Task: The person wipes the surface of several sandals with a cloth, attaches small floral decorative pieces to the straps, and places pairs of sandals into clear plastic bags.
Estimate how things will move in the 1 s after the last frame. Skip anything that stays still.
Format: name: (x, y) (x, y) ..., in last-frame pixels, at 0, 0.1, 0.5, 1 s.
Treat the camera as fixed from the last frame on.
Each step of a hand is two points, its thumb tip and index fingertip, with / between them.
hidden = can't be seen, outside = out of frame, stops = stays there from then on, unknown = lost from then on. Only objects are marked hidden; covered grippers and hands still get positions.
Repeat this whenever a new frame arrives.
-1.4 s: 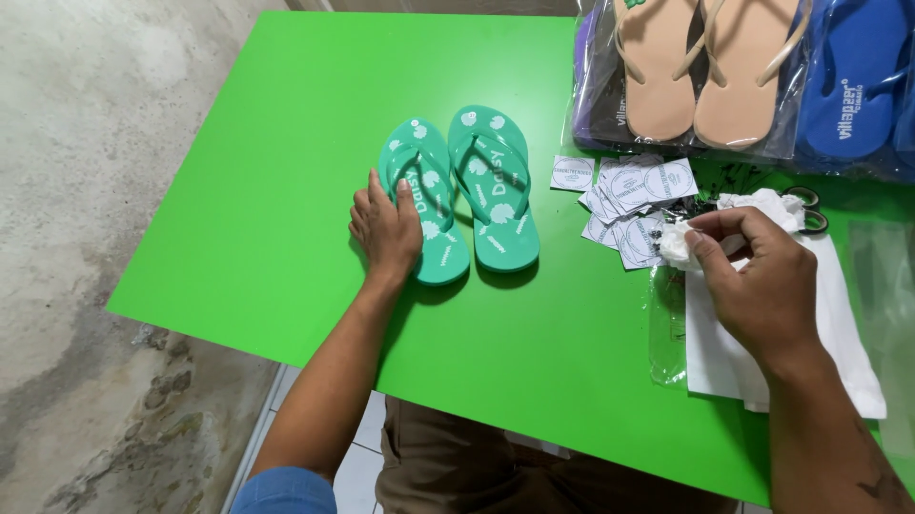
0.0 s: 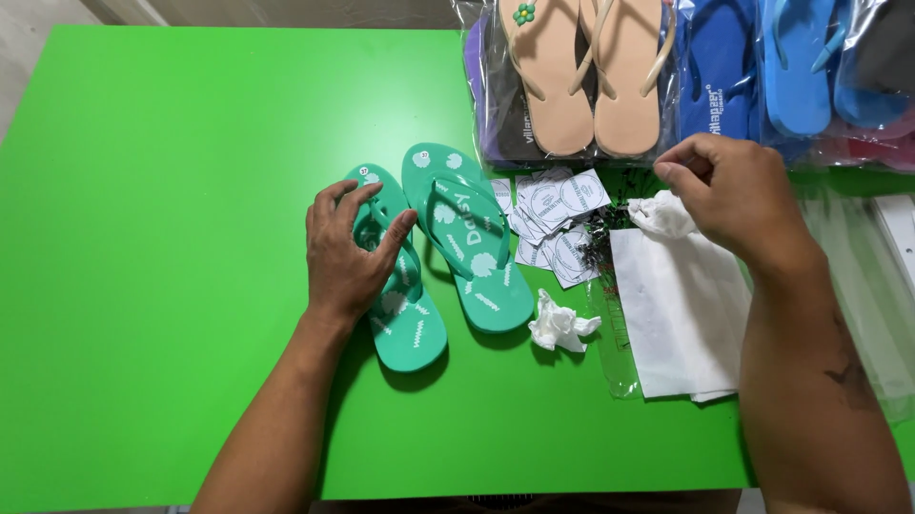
right hand: (662, 168)/(660, 174) (645, 174)/(645, 179) (613, 197)/(622, 197) (636, 185)/(640, 191)

